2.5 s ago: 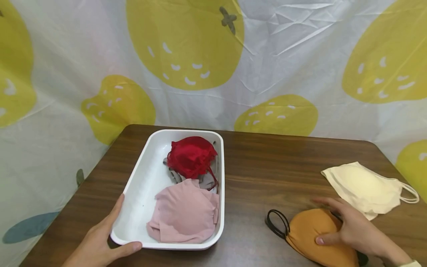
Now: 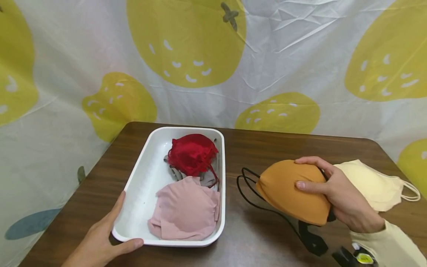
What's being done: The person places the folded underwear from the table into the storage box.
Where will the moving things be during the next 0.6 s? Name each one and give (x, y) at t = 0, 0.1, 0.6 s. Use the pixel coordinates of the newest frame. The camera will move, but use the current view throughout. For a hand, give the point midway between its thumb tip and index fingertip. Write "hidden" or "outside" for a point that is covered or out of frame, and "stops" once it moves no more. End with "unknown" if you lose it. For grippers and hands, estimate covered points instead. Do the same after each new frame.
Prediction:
orange bra with black straps: (294, 191) (290, 190) (272, 182)
right hand: (292, 170) (289, 168) (272, 162)

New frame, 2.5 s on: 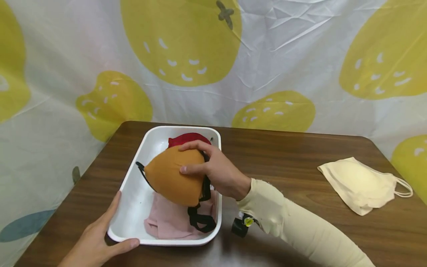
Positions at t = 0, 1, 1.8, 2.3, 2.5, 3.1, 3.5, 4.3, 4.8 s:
orange bra with black straps: (176, 175) (180, 205) stops
right hand: (183, 158) (192, 189) (217, 177) (259, 159) (279, 157) (325, 158) (346, 161) (346, 165) (340, 167)

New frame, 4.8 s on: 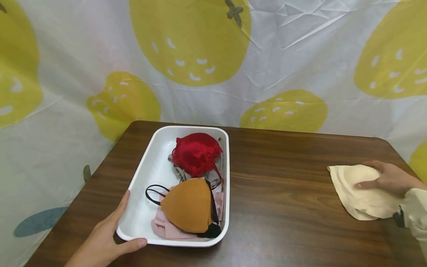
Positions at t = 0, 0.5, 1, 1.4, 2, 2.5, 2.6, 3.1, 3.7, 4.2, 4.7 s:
cream bra: (368, 191) (366, 191) (364, 188) (359, 182) (348, 181) (337, 178) (335, 177) (322, 176) (301, 175) (287, 178) (278, 178)
right hand: (354, 170) (351, 166) (353, 166) (349, 163) (339, 159) (330, 155) (329, 154) (322, 154) (305, 156) (291, 157) (283, 157)

